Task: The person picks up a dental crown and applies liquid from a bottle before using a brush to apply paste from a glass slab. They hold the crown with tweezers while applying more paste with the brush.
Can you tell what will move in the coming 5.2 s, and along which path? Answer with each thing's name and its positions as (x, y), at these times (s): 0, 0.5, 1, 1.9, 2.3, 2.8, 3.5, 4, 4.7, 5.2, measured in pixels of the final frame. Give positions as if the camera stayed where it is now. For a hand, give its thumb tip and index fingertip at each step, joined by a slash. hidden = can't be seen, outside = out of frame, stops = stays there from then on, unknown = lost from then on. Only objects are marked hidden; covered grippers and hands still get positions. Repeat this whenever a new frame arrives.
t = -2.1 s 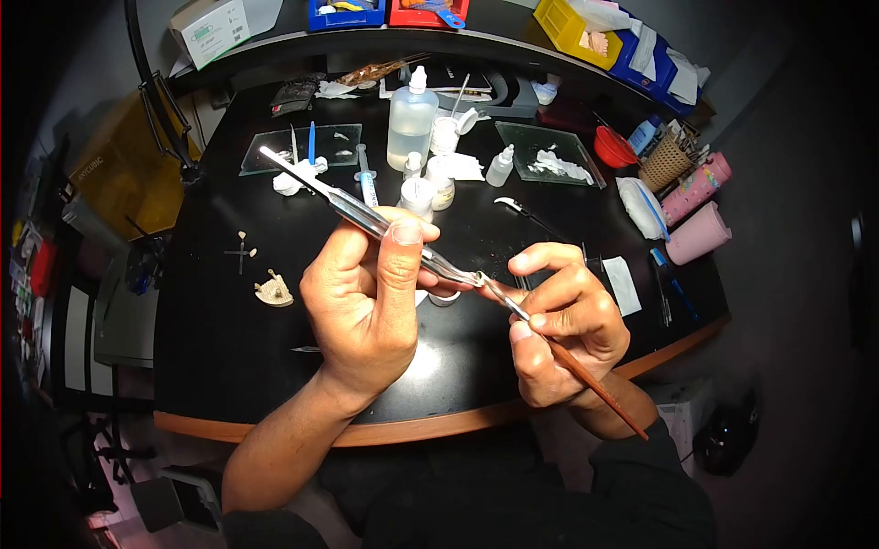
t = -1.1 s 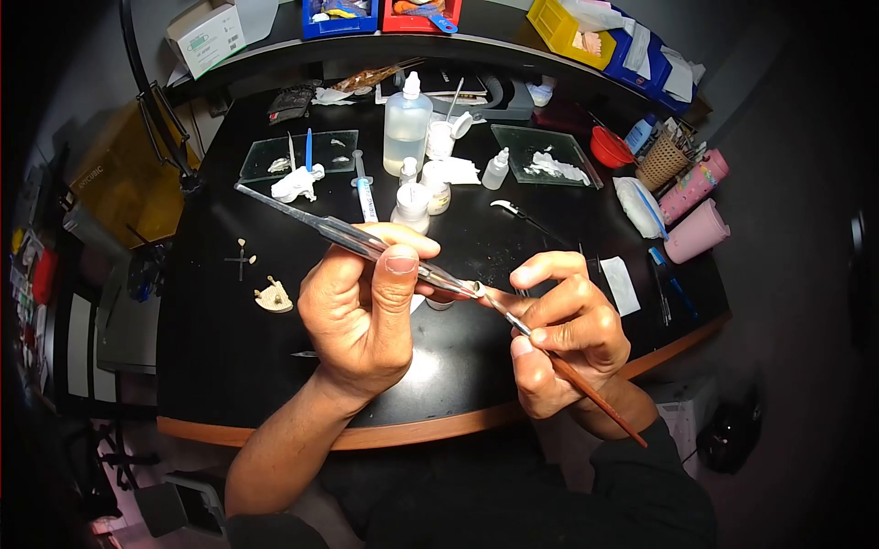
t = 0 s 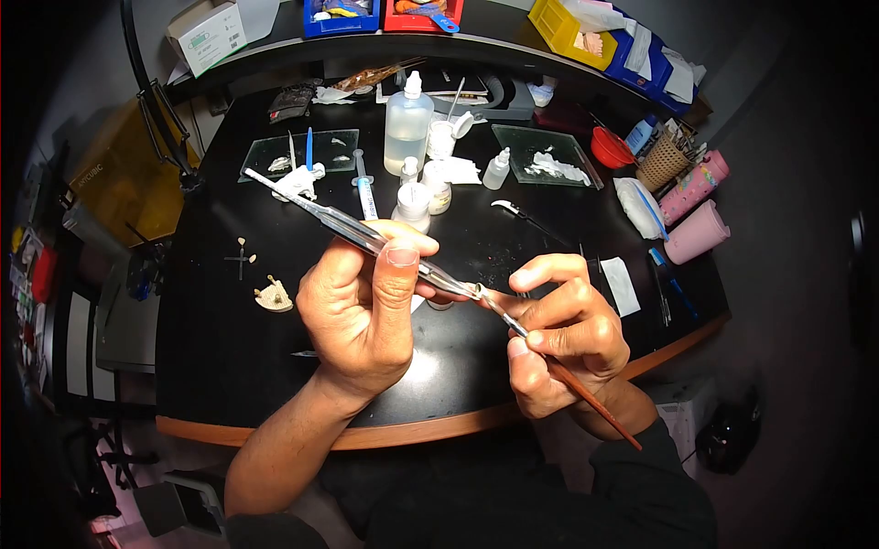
metal tweezers: (361, 235) (361, 235) (384, 233) (420, 230) (460, 248) (457, 244) (428, 226) (416, 219) stops
brush with red-brown handle: (560, 371) (561, 371) (560, 370) (612, 245) (549, 220) (502, 213) (630, 168) (591, 158) (581, 158) (579, 159)
small white dental crown: (479, 291) (479, 291) (475, 306) (467, 329) (456, 354) (458, 354) (456, 336) stops
right hand: (514, 330)/(538, 337) (515, 332)/(540, 337) (516, 329)/(538, 337) (549, 234)/(552, 231) (504, 249)/(511, 240) (493, 257)/(502, 245) (616, 172)/(589, 168) (561, 162)/(558, 163) (552, 163)/(551, 163) (550, 164)/(547, 164)

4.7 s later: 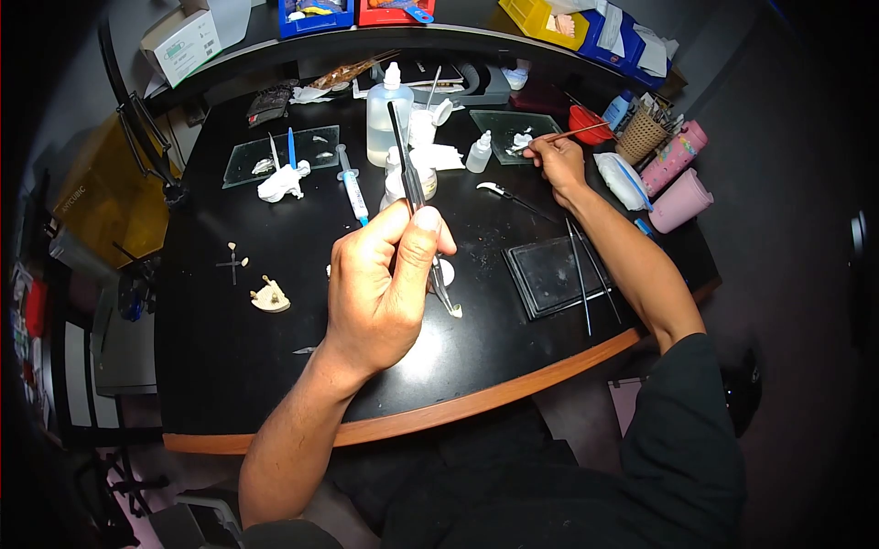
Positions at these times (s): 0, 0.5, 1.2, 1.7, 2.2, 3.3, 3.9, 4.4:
metal tweezers: (416, 200) (416, 201) (416, 200) (400, 193) (353, 205) (347, 214) stops
brush with red-brown handle: (560, 136) (559, 137) (559, 136) (574, 132) (600, 315) (548, 343) (538, 346) (536, 346)
small white dental crown: (456, 312) (456, 311) (456, 311) (460, 294) (467, 259) stops
left hand: (429, 212)/(442, 253) (432, 216)/(442, 257) (431, 212)/(444, 254) (415, 203)/(437, 239) (379, 208)/(411, 214) (399, 222)/(415, 223) (399, 224)/(415, 224) (390, 216)/(412, 224)
right hand: (533, 143)/(532, 143) (531, 144)/(528, 145) (531, 143)/(529, 144) (543, 132)/(542, 135) (545, 290)/(572, 277) (508, 312)/(520, 304) (498, 316)/(509, 309) (497, 317)/(508, 309)

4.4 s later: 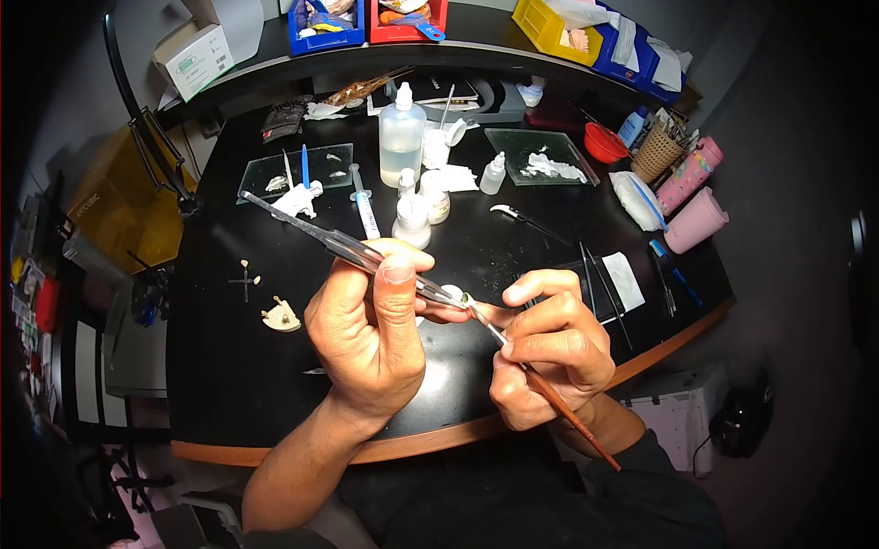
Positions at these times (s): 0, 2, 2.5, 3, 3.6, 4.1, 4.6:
metal tweezers: (353, 250) (352, 251) (352, 251) (352, 250) (365, 227) (454, 252) (456, 250)
brush with red-brown handle: (540, 383) (541, 384) (542, 385) (541, 385) (564, 308) (517, 197) (496, 223)
small white dental crown: (467, 301) (468, 298) (470, 299) (469, 299) (455, 302) (473, 365) (474, 367)
left hand: (393, 256)/(418, 260) (404, 262)/(420, 264) (402, 263)/(420, 261) (403, 264)/(420, 261) (391, 234)/(422, 255) (465, 267)/(472, 306) (467, 268)/(474, 306)
right hand: (503, 351)/(512, 347) (503, 352)/(512, 347) (502, 354)/(513, 347) (502, 354)/(512, 347) (526, 293)/(540, 282) (516, 256)/(523, 242) (505, 270)/(513, 255)

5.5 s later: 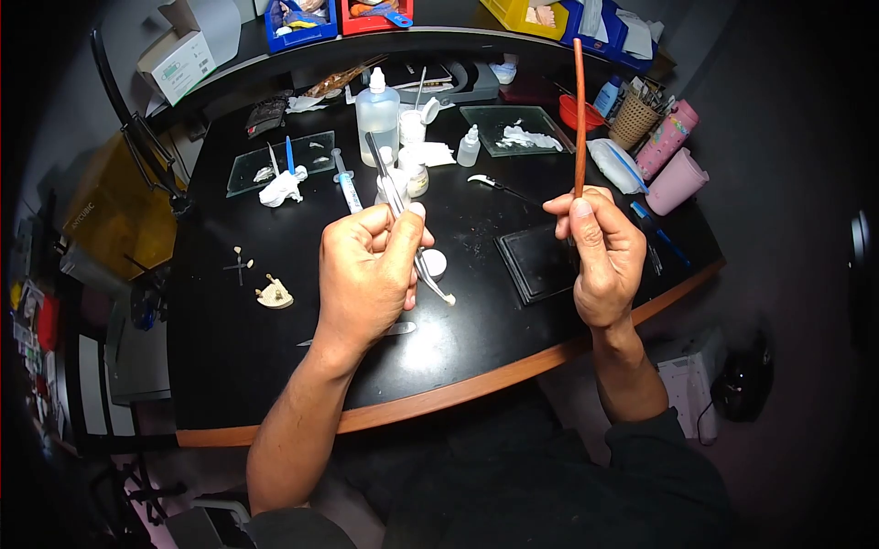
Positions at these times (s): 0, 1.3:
brush with red-brown handle: (581, 158) (621, 104)
right hand: (579, 204)/(552, 208) (601, 109)/(603, 111)

